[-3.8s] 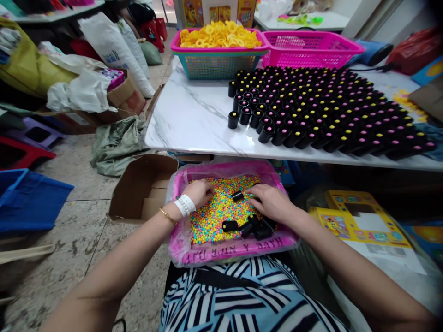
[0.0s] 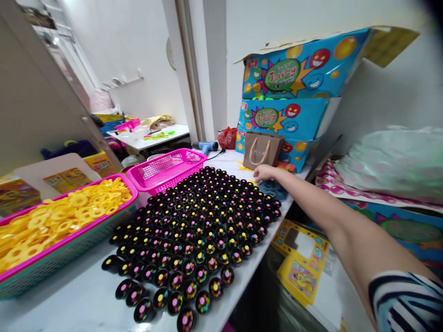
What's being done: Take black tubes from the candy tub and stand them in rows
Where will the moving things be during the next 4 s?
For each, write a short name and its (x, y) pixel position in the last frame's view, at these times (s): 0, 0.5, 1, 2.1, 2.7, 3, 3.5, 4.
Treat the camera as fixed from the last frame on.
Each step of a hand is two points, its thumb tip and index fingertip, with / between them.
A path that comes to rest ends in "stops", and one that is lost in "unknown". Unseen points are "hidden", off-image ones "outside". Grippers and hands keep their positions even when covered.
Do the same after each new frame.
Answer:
yellow plastic ring: hidden (261, 183) (153, 181) (111, 262) stops
right hand: (256, 182)/(257, 179) (259, 182)/(262, 184) (141, 188)/(142, 190) outside outside outside outside outside

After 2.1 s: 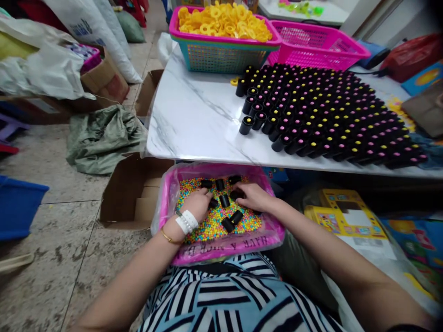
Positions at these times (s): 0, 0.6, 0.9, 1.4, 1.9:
black tube with yellow center: hidden hidden hidden (239, 199) (253, 156)
right hand: (238, 201)/(232, 192) (236, 193)/(228, 187) (235, 197)/(231, 197) (241, 208)/(235, 196) (250, 161)/(252, 149)

